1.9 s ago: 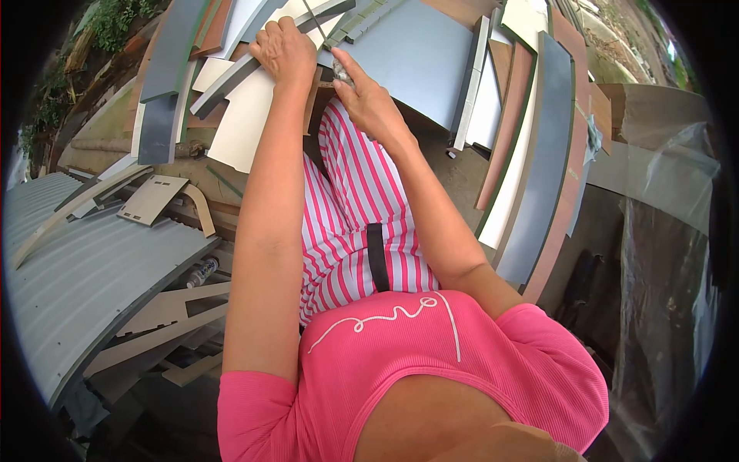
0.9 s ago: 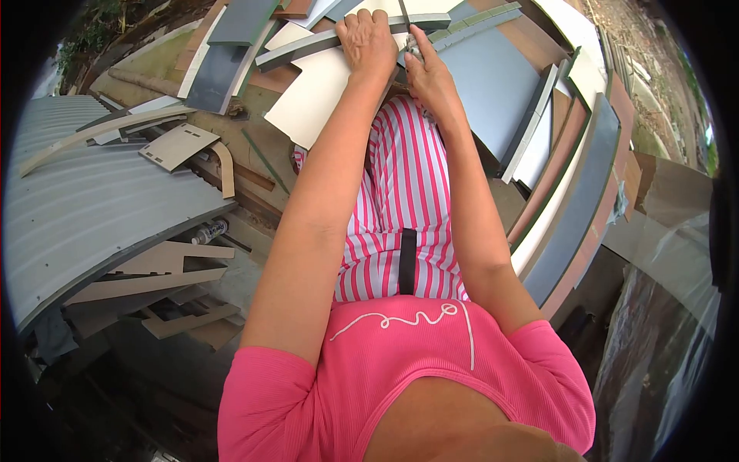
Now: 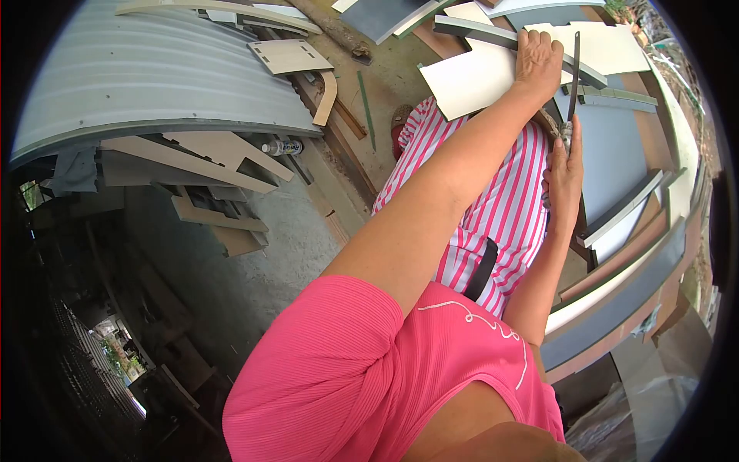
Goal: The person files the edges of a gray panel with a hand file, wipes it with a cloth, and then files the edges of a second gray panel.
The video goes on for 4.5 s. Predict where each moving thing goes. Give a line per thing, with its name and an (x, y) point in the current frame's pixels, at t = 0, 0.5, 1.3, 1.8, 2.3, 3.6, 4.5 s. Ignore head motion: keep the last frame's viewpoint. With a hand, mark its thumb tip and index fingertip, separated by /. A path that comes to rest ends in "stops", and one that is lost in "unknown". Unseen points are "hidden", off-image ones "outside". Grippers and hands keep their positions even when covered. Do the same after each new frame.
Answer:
long metal hand file with wrapped handle: (570, 119) (566, 120) (572, 87) (568, 109) (567, 91) (568, 102) (563, 113)
left hand: (551, 61)/(552, 52) (552, 61)/(551, 50) (554, 60)/(552, 49) (547, 46)/(549, 38) (547, 47)/(549, 40) (550, 53)/(551, 44) (547, 53)/(549, 48)
right hand: (558, 139)/(573, 118) (554, 138)/(568, 115) (560, 101)/(571, 83) (557, 125)/(570, 103) (556, 105)/(569, 85) (559, 112)/(572, 93) (550, 134)/(568, 111)

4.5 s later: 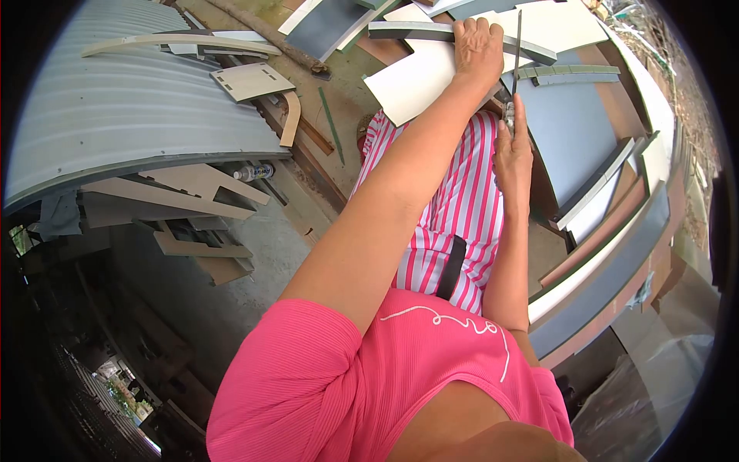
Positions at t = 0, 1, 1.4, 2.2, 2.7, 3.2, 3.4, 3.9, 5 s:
long metal hand file with wrapped handle: (513, 98) (515, 93) (518, 66) (517, 60) (521, 67) (519, 73) (517, 77) (522, 78) (518, 85)
right hand: (502, 123)/(518, 95) (505, 114)/(519, 89) (509, 81)/(522, 58) (510, 77)/(521, 55) (515, 87)/(521, 68) (511, 91)/(523, 67) (510, 94)/(523, 70) (515, 95)/(530, 71) (508, 105)/(523, 80)

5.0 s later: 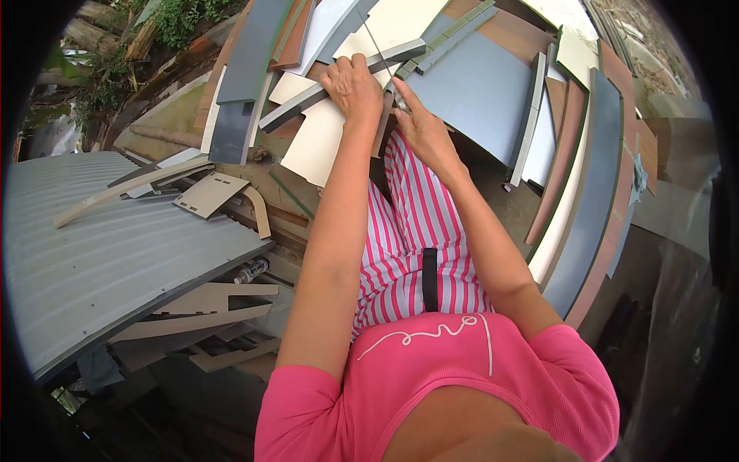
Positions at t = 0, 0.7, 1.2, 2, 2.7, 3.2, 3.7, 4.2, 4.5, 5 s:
long metal hand file with wrapped handle: (396, 90) (402, 109) (403, 110) (390, 74) (400, 111) (396, 105) (398, 96) (395, 87) (392, 77) (635, 186)
right hand: (397, 113)/(398, 81) (403, 133)/(405, 101) (405, 134)/(406, 99) (390, 94)/(390, 64) (403, 136)/(405, 101) (401, 129)/(402, 94) (398, 121)/(400, 88) (395, 114)/(395, 81) (391, 99)/(392, 69) (626, 191)/(647, 174)

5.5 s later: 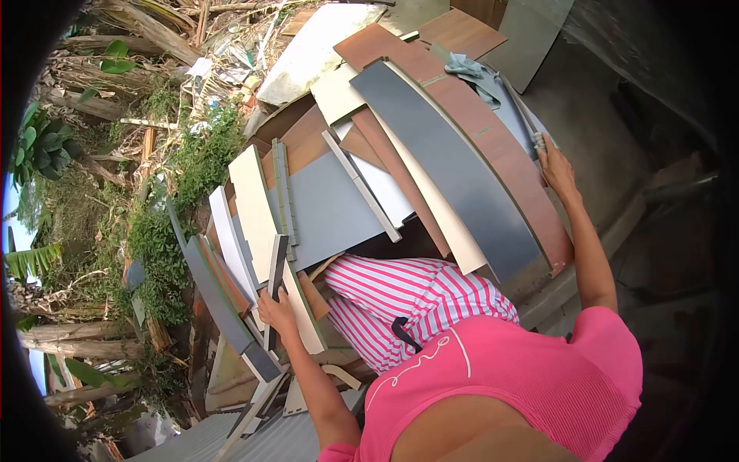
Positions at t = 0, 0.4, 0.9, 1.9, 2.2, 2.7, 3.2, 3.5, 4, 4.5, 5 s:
narrow dark gray panel strip: (275, 291) (273, 289) (260, 281) stops
long metal hand file with wrapped handle: (536, 139) (521, 130) (519, 134) (519, 134) (519, 134) (519, 134) (519, 134) (519, 134) (515, 123) (528, 135) (447, 114)
blue-gray cloth: (475, 76) (475, 76) (483, 59) (438, 114) (457, 144) (430, 162) (381, 144) (421, 123) (414, 136) stops
wide dark gray panel: (456, 159) (456, 159) (456, 159) (456, 159) (456, 159) (420, 185) (339, 239) (335, 239) (340, 236) (311, 275) (286, 309)
left hand: (280, 289)/(264, 288) (272, 282)/(265, 287) (257, 272)/(252, 278) (450, 250)/(451, 257) (464, 264)/(470, 270) (444, 288)/(457, 279) (328, 334)/(333, 321) (319, 337)/(325, 323) (322, 342)/(328, 327) (291, 358)/(296, 344) (280, 371)/(274, 366)
right hand: (539, 149)/(543, 133) (510, 101)/(513, 81) (494, 37)/(494, 40) (440, 135)/(436, 113) (460, 166)/(458, 150) (420, 171)/(429, 156) (380, 153)/(382, 136) (417, 107)/(420, 94) (505, 78)/(522, 73) (528, 115)/(537, 108) (466, 30)/(454, 33)

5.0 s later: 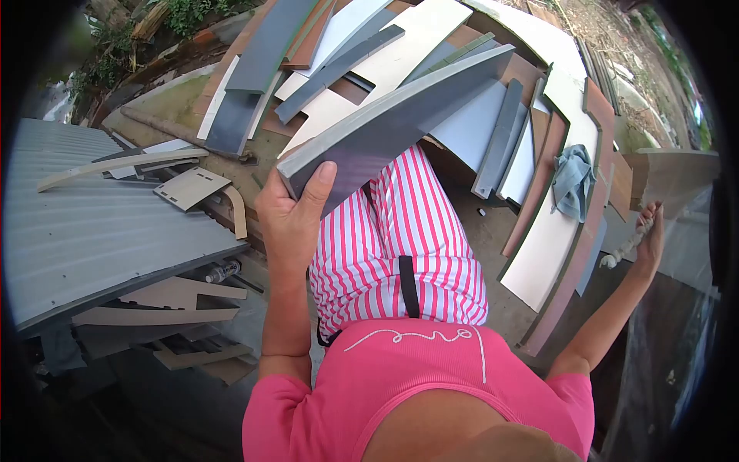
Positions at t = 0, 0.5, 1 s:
long metal hand file with wrapped handle: (642, 229) (464, 165) (489, 124)
wide dark gray panel: (398, 119) (416, 126) (413, 131)
left hand: (329, 162)/(310, 145) (352, 193)/(337, 167) (354, 197)/(335, 172)
right hand: (661, 214)/(654, 201) (487, 201)/(469, 152) (526, 147)/(498, 119)

